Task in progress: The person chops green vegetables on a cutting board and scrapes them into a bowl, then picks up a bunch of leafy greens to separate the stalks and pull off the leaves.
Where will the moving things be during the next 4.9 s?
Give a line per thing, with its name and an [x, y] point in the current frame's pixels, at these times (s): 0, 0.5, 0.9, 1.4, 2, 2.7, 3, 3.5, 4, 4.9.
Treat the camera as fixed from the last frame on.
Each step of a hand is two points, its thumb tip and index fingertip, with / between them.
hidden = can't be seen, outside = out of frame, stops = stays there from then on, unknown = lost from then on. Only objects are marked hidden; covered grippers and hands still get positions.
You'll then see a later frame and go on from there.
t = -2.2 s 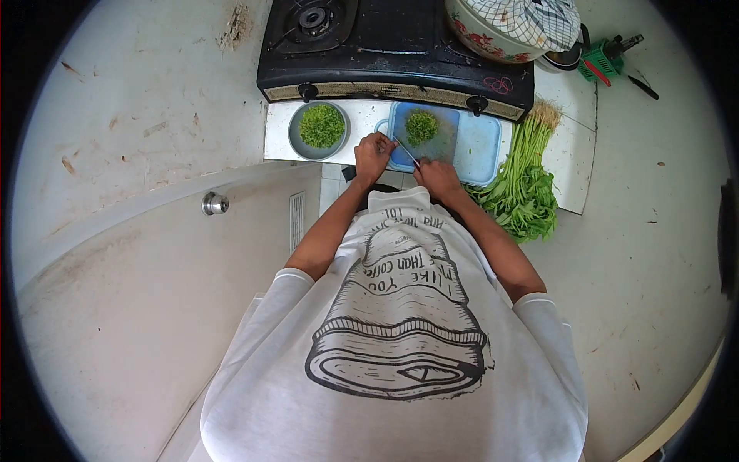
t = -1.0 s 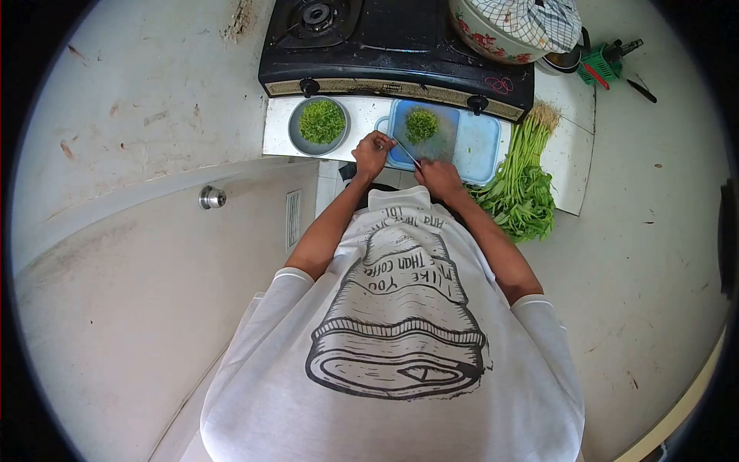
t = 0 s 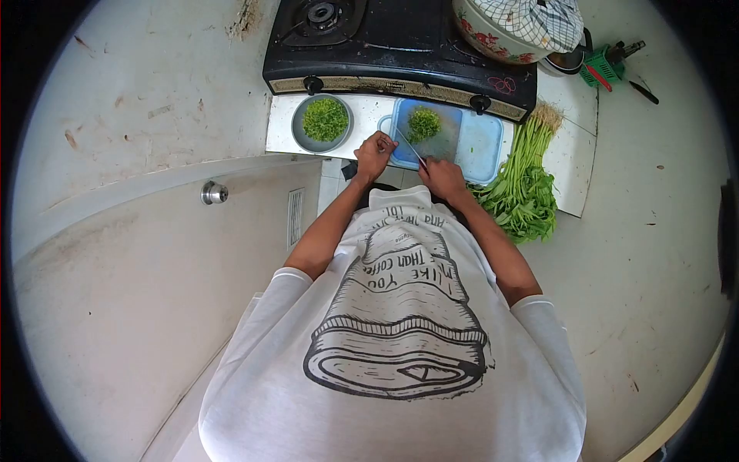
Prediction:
red-handled kitchen knife: [417, 154] [427, 145] [428, 144] [434, 145] [496, 162] [496, 158] [496, 163] [462, 150] [373, 135] [324, 148]
blue plastic cutting board: [447, 141] [447, 141] [447, 141] [447, 141] [447, 141] [449, 141] [441, 151] [401, 152] [340, 157] [349, 162]
pile of chopped green stems: [424, 122] [424, 122] [424, 122] [424, 122] [424, 122] [422, 124] [415, 137] [369, 144] [314, 145] [307, 144]
left hand: [397, 144]/[389, 144] [388, 148]/[386, 140] [415, 150]/[424, 131] [417, 150]/[430, 129] [393, 135]/[393, 118] [394, 140]/[374, 134] [375, 149]/[368, 154] [327, 164]/[329, 155] [279, 166]/[283, 158] [281, 166]/[287, 158]
right hand: [421, 169]/[431, 169] [429, 160]/[439, 162] [437, 160]/[447, 159] [443, 162]/[453, 161] [492, 179]/[498, 182] [495, 174]/[501, 169] [495, 178]/[501, 176] [465, 176]/[476, 173] [377, 144]/[388, 137] [333, 152]/[348, 141]

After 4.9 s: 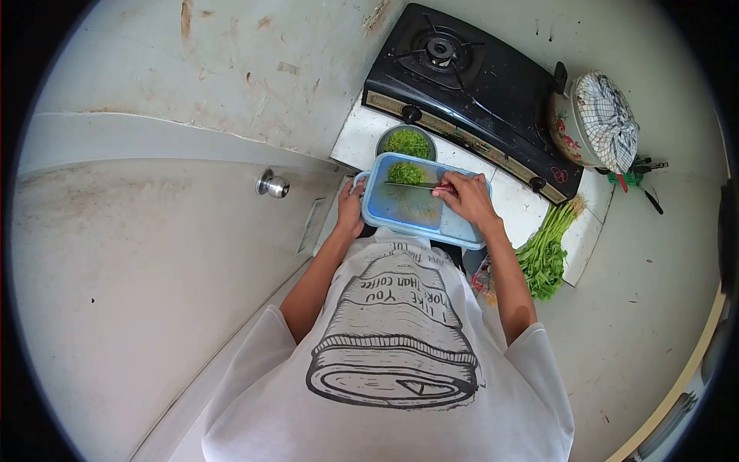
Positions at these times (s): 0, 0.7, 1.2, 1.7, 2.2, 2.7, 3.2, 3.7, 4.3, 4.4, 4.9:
red-handled kitchen knife: [425, 186] [419, 189] [424, 158] [413, 145] [425, 161] [448, 170] [471, 169] [432, 159] [429, 154] [424, 158] [455, 170]
blue plastic cutting board: [426, 201] [428, 201] [427, 198] [431, 195] [431, 199] [423, 200] [424, 203] [430, 206] [427, 205] [428, 204] [395, 187]
left hand: [360, 183]/[366, 176] [362, 181]/[367, 177] [362, 179]/[367, 174] [363, 179]/[368, 174] [362, 181]/[368, 177] [358, 183]/[362, 180] [357, 184]/[362, 179] [367, 182]/[373, 179] [365, 182]/[370, 178] [364, 181]/[370, 177] [322, 181]/[327, 173]
right hand: [436, 194]/[448, 188] [433, 197]/[445, 192] [430, 161]/[445, 161] [426, 150]/[436, 151] [435, 161]/[443, 168] [462, 174]/[468, 183] [486, 175]/[488, 168] [448, 168]/[448, 159] [441, 164]/[445, 157] [436, 166]/[438, 159] [470, 177]/[471, 170]

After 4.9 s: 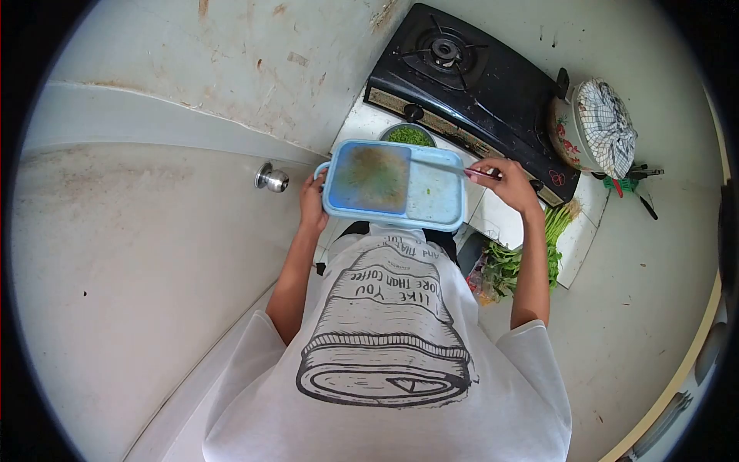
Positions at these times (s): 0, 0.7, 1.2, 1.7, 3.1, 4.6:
red-handled kitchen knife: [457, 170] [453, 159] [457, 161] [452, 162] [452, 148] [403, 151]
blue plastic cutting board: [395, 185] [384, 185] [390, 186] [393, 190] [418, 194] [417, 193]
left hand: [322, 176]/[328, 168] [311, 179]/[318, 172] [316, 179]/[325, 172] [320, 181]/[328, 174] [352, 173]/[357, 166] [352, 170]/[356, 161]
right hand: [472, 177]/[473, 170] [473, 167]/[471, 155] [478, 171]/[477, 161] [474, 171]/[474, 159] [460, 160]/[465, 159] [424, 162]/[425, 152]

